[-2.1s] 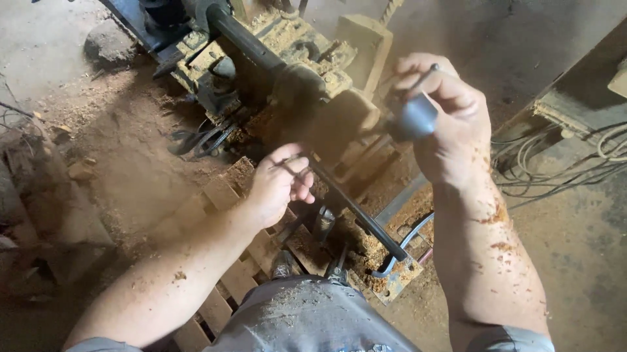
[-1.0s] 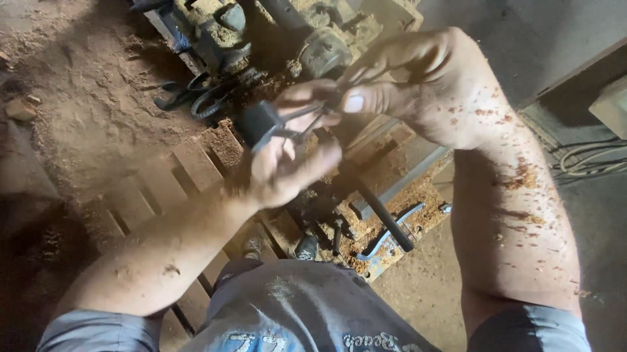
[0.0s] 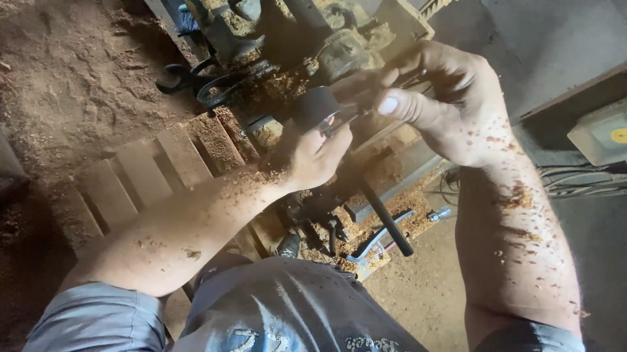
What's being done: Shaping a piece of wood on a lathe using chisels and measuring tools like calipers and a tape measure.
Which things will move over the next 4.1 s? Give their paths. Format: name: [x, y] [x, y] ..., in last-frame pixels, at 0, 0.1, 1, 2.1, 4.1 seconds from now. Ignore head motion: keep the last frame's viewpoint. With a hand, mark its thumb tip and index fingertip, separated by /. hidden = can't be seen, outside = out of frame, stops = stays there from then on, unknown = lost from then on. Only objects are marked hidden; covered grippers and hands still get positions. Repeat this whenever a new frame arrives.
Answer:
black metal spring calipers: [335, 115] [338, 115] [384, 81] [405, 56] [432, 36]
left hand: [346, 128]/[332, 145] [350, 127]/[350, 120] [366, 110]/[348, 132] [384, 92]/[404, 67] [395, 73]/[407, 66]
right hand: [374, 104]/[378, 84] [373, 96]/[379, 92] [418, 75]/[416, 69] [430, 58]/[420, 47] [472, 19]/outside

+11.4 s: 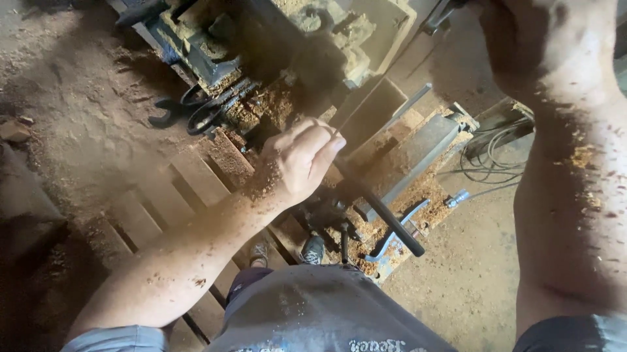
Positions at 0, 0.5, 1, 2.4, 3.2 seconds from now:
black metal spring calipers: [416, 41] [410, 53] [444, 57] outside [464, 239]
left hand: [338, 136]/[333, 147] [338, 137]/[334, 148] [337, 162]/[334, 164] outside/[333, 351] [217, 305]/[219, 301]

